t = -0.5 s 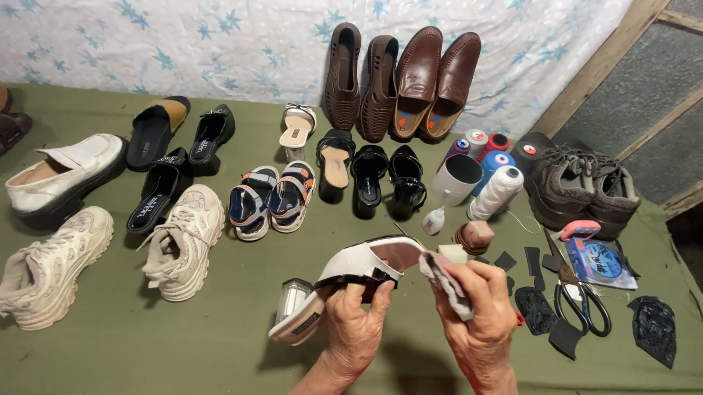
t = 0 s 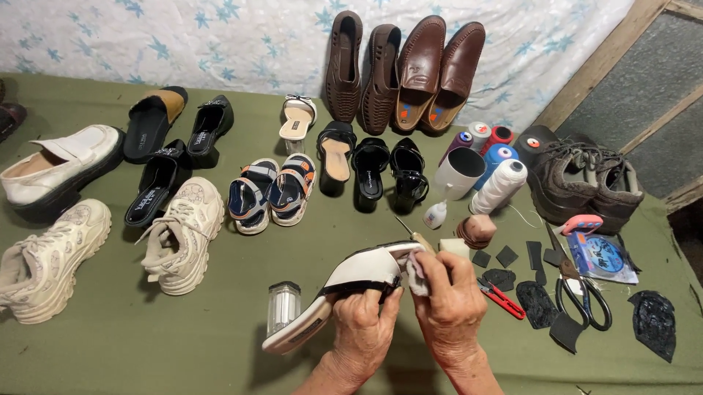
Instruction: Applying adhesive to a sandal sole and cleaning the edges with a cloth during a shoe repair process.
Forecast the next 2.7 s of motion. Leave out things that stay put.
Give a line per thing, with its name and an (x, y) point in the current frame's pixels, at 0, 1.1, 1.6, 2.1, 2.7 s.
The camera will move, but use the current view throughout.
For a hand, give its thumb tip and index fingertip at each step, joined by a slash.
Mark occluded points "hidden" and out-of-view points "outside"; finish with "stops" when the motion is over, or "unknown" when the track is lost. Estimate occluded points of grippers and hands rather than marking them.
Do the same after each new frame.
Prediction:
white sandal with clear heel and black trim: (346, 284) (344, 298) (349, 301) (352, 306) (355, 304)
small stained cleaning cloth: (418, 274) (472, 263) (475, 266) (424, 277) (430, 271)
left hand: (398, 290)/(381, 307) (393, 306)/(387, 299) (399, 314)/(388, 320) (397, 323)/(380, 343) (399, 324)/(383, 343)
right hand: (418, 264)/(421, 253) (474, 281)/(450, 264) (454, 271)/(447, 256) (439, 280)/(422, 276) (455, 276)/(430, 255)

